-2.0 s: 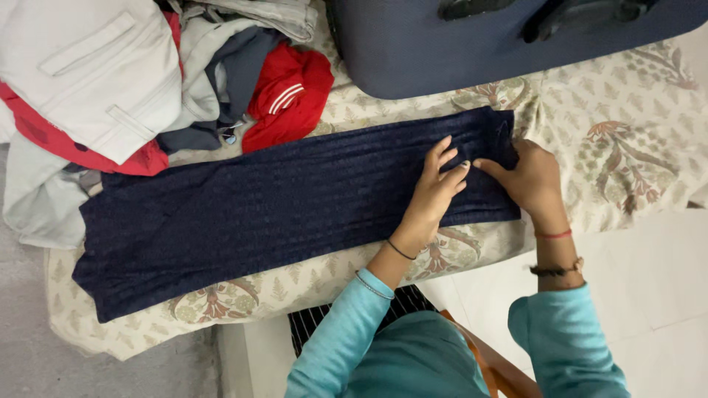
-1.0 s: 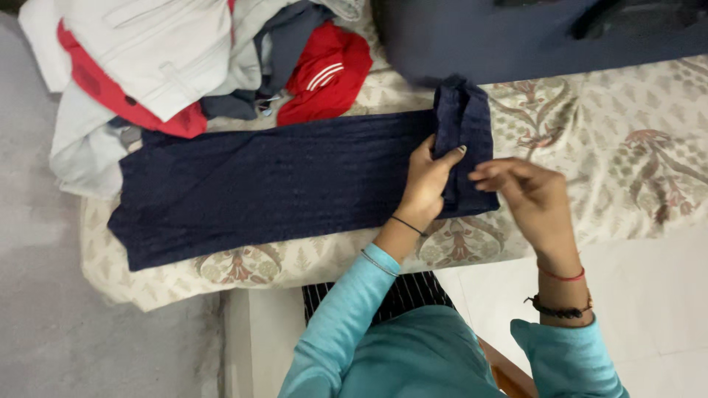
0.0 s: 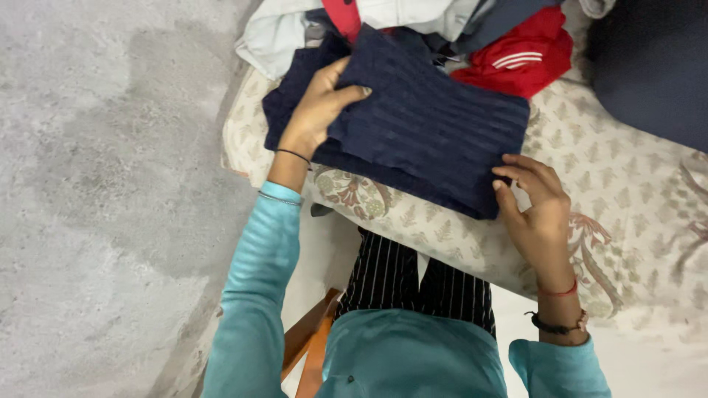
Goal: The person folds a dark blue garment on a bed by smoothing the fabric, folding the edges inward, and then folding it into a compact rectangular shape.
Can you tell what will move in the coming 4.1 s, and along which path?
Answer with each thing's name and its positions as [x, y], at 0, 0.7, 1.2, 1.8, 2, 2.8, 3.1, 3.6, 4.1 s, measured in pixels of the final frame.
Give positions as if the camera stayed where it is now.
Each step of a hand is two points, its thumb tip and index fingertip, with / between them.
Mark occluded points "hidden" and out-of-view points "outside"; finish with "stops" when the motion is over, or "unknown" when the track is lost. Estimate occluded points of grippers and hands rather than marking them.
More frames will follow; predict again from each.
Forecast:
dark blue knit sweater: [404, 122] [381, 116] [378, 121] [419, 106] [468, 123] [557, 163] [557, 163] [556, 166] [561, 180]
left hand: [367, 93]/[373, 63] [297, 77]/[289, 49] [288, 81]/[280, 61] [268, 75]/[273, 77] [280, 83]/[277, 79] [472, 187]/[496, 164] [456, 180]/[480, 161] [463, 130]/[442, 117] [484, 189]/[498, 156]
right hand: [498, 184]/[497, 169] [461, 174]/[472, 142] [470, 135]/[462, 135] [507, 113]/[513, 91] [564, 135]/[567, 109] [606, 222]/[648, 193] [640, 234]/[626, 209] [681, 195]/[692, 187] [677, 226]/[691, 200]

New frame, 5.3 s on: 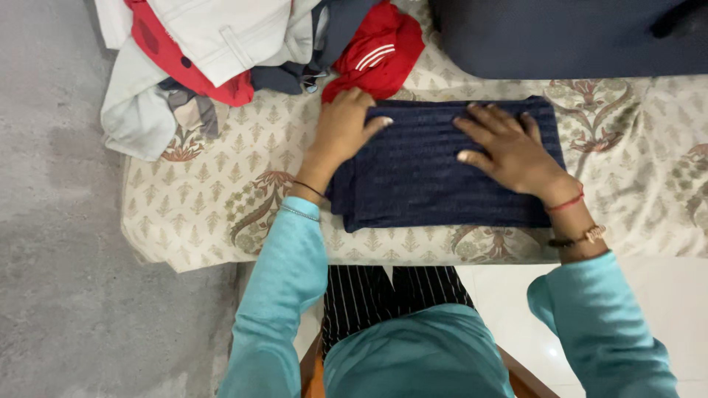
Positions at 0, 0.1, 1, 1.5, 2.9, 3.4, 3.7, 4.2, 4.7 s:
dark blue knit sweater: [446, 166] [446, 166] [446, 166] [446, 166] [446, 166] [446, 166] [457, 165] [446, 156] [393, 156]
left hand: [386, 117]/[370, 105] [382, 115]/[365, 106] [405, 125]/[409, 101] [462, 159]/[430, 118] [440, 174]/[401, 131] [443, 133]/[444, 106] [425, 127]/[431, 105] [404, 126]/[422, 107] [333, 164]/[332, 141]
right hand: [460, 156]/[458, 120] [476, 140]/[481, 107] [487, 140]/[496, 110] [497, 138]/[511, 108] [482, 160]/[501, 126] [541, 163]/[584, 142] [560, 169]/[569, 146] [493, 143]/[504, 86] [343, 164]/[348, 109]

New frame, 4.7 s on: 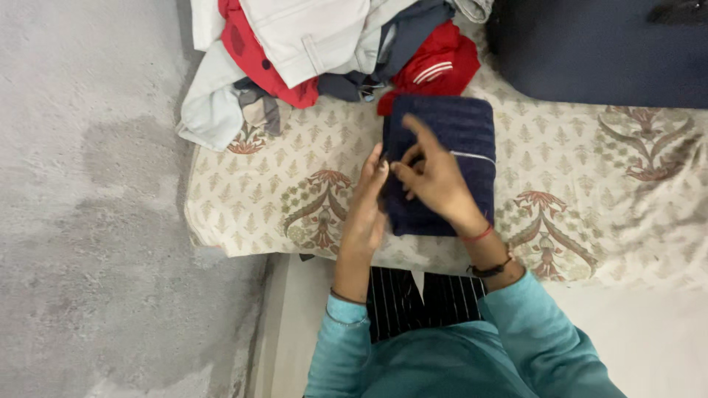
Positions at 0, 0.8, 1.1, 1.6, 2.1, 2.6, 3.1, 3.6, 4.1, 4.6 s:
dark blue knit sweater: [440, 166] [428, 170] [428, 170] [428, 170] [428, 170] [433, 166] [434, 153] [449, 50] [455, 147] [456, 158]
left hand: [382, 168]/[381, 147] [430, 166]/[407, 131] [406, 173]/[378, 137] [408, 162]/[381, 130] [438, 153]/[431, 121] [432, 151]/[428, 118] [422, 147]/[405, 112] [410, 130]/[408, 108] [404, 169]/[387, 148] [397, 164]/[381, 156]
right hand: [393, 169]/[404, 117] [424, 170]/[436, 134] [431, 167]/[441, 134] [433, 170]/[445, 134] [453, 160]/[470, 124] [466, 149]/[463, 158] [446, 148]/[450, 123] [474, 94]/[466, 41] [469, 188]/[449, 158] [541, 153]/[532, 136]

